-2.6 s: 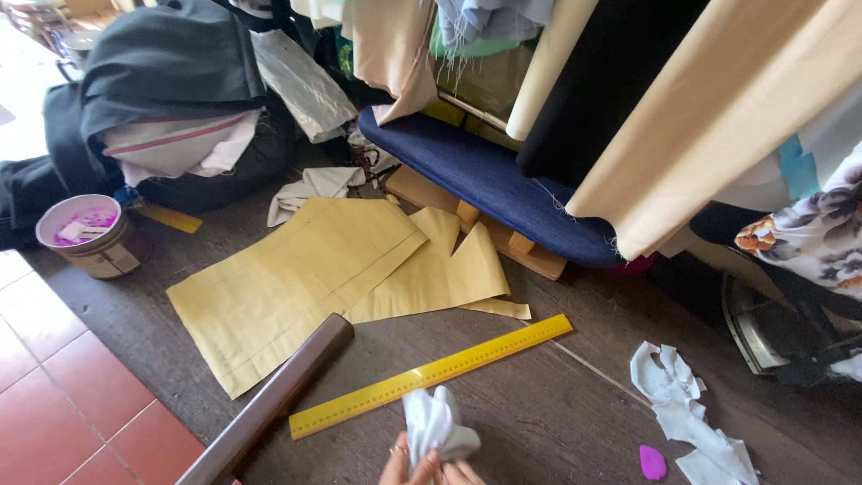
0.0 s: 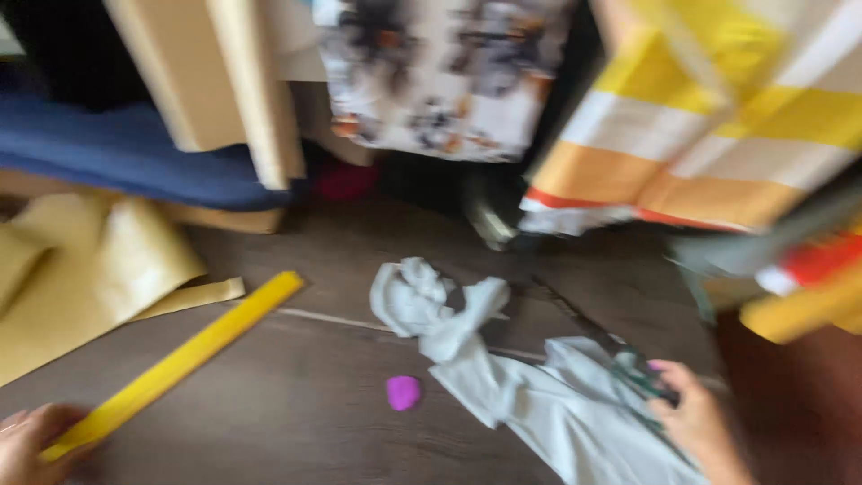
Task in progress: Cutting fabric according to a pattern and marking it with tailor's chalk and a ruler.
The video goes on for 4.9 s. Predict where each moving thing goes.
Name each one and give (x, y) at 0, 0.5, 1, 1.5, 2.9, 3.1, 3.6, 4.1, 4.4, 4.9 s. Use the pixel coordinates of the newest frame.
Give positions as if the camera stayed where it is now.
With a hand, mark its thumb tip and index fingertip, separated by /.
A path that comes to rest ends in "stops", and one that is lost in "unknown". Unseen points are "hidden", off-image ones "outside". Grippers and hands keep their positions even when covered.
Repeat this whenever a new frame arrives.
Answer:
long yellow ruler: (175, 366) (145, 450) (145, 450) (145, 450) (139, 305) (357, 376) (413, 454) (404, 455) (402, 455) (396, 456)
narrow tan paper strip: (191, 296) (203, 297) (219, 317) (238, 334) (229, 475) stops
green-handled scissors: (613, 348) (566, 308) (549, 299) (554, 305) stops
left hand: (92, 446)/(89, 413) (195, 302)/(194, 282) (219, 315)/(210, 297) (228, 299)/(226, 304) outside outside outside outside stops
right hand: (654, 403)/(651, 367) (610, 334)/(605, 310) (567, 328)/(566, 308) (265, 427)/(284, 369) outside outside/(363, 443) outside/(421, 482) outside/(412, 481) stops

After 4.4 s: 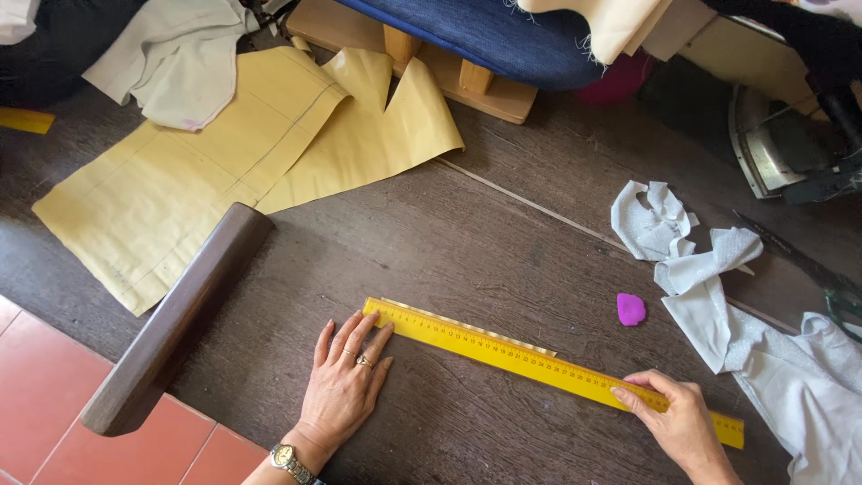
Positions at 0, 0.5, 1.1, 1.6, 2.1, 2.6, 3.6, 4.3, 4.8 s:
long yellow ruler: (552, 373) (545, 371) (525, 369) (514, 361) (515, 360) (515, 358) (518, 261) (462, 247) (445, 258)
narrow tan paper strip: (469, 326) (469, 326) (469, 326) (469, 326) (469, 326) (469, 326) (471, 316) (360, 192) hidden
left hand: (389, 361)/(391, 326) (390, 360)/(391, 323) (393, 358)/(394, 320) (392, 354)/(392, 317) (394, 354)/(394, 316) (396, 354)/(395, 316) (426, 313)/(418, 279) (368, 239)/(372, 231) (341, 233)/(351, 212)
right hand: (618, 395)/(624, 390) (618, 396)/(622, 393) (613, 390)/(623, 386) (607, 381)/(631, 381) (604, 372)/(634, 380) (603, 368)/(637, 379) (599, 291)/(602, 302) (554, 314)/(582, 309) (620, 303)/(652, 306)

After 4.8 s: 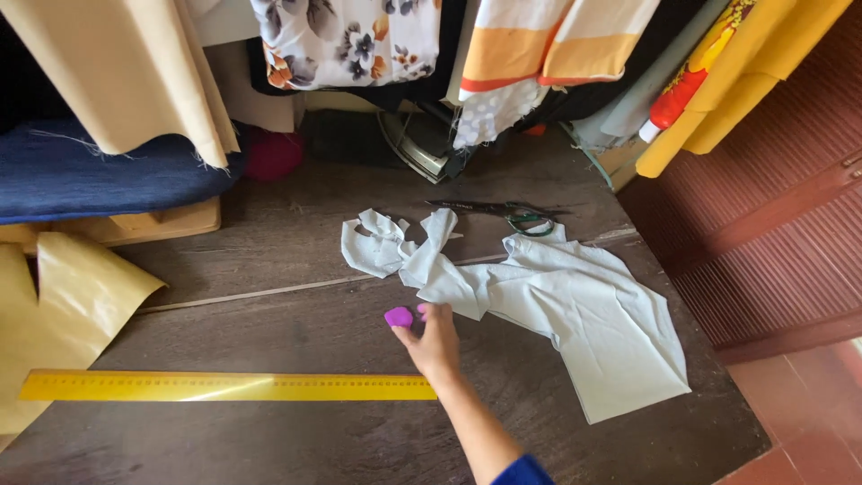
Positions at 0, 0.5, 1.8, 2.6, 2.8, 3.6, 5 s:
long yellow ruler: (242, 388) (245, 393) (77, 471) stops
green-handled scissors: (506, 210) (506, 210) (506, 210) (496, 214) (496, 213) (543, 218) (543, 218)
pink tailor's chalk: (399, 317) (289, 243) stops
large pale shimmery fabric: (586, 307) (586, 307) (484, 364) (423, 379) (423, 381) (399, 401) (375, 415)
ragged pale fabric scrap: (374, 242) (374, 242) (374, 242) (374, 242) (374, 242) (370, 244) (346, 195)
left hand: (82, 464)/(84, 431) (261, 409)/(253, 376) (403, 479)/(379, 476) unknown
right hand: (394, 328)/(418, 312) (370, 267)/(373, 251) (469, 417)/(471, 422) (497, 224)/(500, 212) (499, 225)/(501, 213) (389, 253)/(378, 238) (387, 255)/(372, 259)

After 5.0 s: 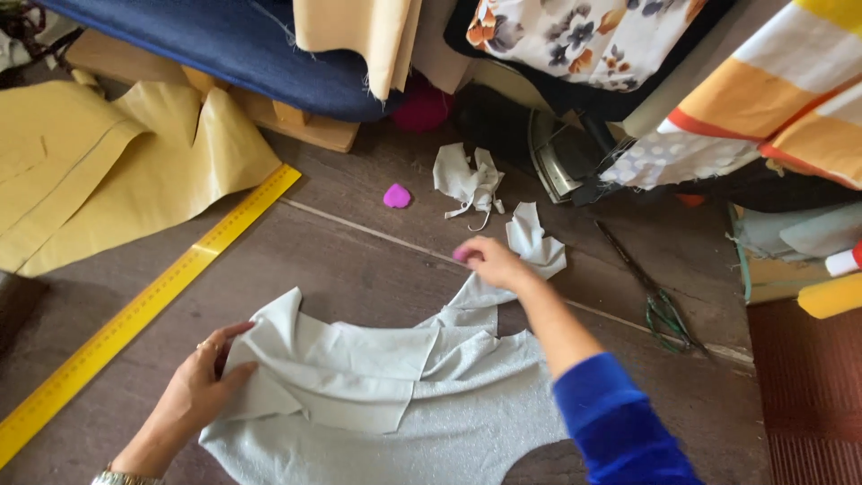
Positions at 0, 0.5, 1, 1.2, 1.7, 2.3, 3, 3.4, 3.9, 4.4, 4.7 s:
large pale shimmery fabric: (391, 391) (404, 391) (400, 386) (398, 389) (397, 406) (396, 409) (402, 411) (404, 415) (400, 411) (458, 409) (462, 401)
left hand: (248, 367)/(252, 328) (243, 370)/(251, 332) (250, 377)/(249, 332) (250, 381)/(250, 330) (266, 374)/(243, 329) (421, 436)/(435, 383) (420, 433)/(435, 381) (420, 436)/(435, 383) (245, 451)/(194, 408) (331, 406)/(368, 387) (327, 403)/(367, 383)
right hand: (476, 252)/(461, 248) (561, 257)/(548, 255) (516, 213)/(510, 199) (526, 269)/(533, 252) (518, 297)/(523, 274) (510, 347)/(534, 320) (516, 355)/(483, 330) (565, 380)/(535, 350) (552, 399)/(519, 366) (402, 310)/(334, 309) (405, 339)/(349, 341)

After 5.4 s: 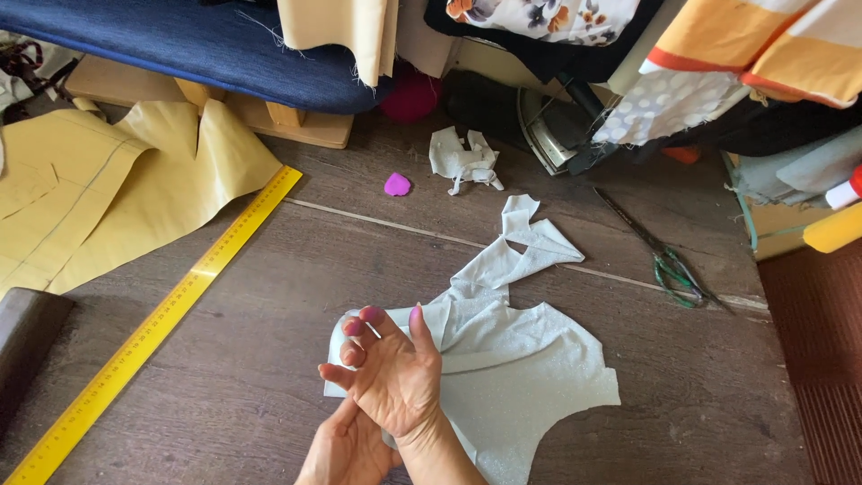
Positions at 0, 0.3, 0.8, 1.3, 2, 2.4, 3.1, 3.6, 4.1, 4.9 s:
large pale shimmery fabric: (485, 366) (485, 368) (491, 369) (494, 369) (490, 371) (463, 380) (475, 384) (454, 361) (453, 266) (480, 367)
left hand: (360, 384)/(402, 368) (355, 381)/(402, 366) (372, 385)/(414, 370) (381, 388)/(429, 385) (396, 401)/(427, 381) (329, 406)/(342, 415) (432, 406)/(432, 396) (194, 243)/(197, 257) (64, 223)/(78, 227) (216, 384)/(229, 359)
right hand: (416, 309)/(365, 318) (416, 311)/(365, 317) (410, 300)/(362, 308) (417, 287)/(372, 293) (414, 293)/(370, 299) (483, 332)/(464, 330) (530, 448)/(554, 461) (712, 376)/(686, 360) outside (681, 446)/(700, 421)

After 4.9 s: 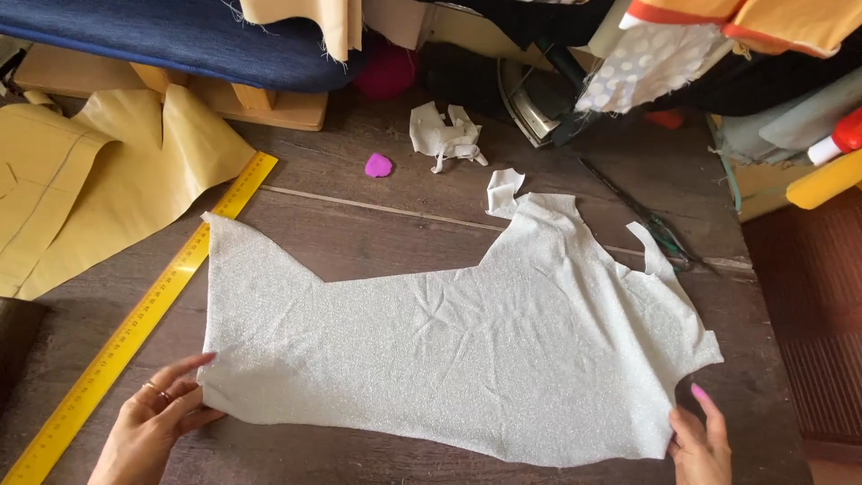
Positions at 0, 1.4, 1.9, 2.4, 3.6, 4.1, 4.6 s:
large pale shimmery fabric: (471, 350) (470, 355) (451, 350) (452, 355) (442, 355) (435, 358) (441, 362)
left hand: (201, 388)/(213, 361) (203, 409)/(210, 385) (213, 407)/(222, 391) (175, 397)/(186, 381) unknown
right hand: (673, 413)/(689, 388) (694, 408)/(670, 411) (686, 415)/(669, 412) (684, 417)/(669, 412) (653, 434)/(657, 420) (618, 446)/(639, 467) (634, 451)/(637, 436)

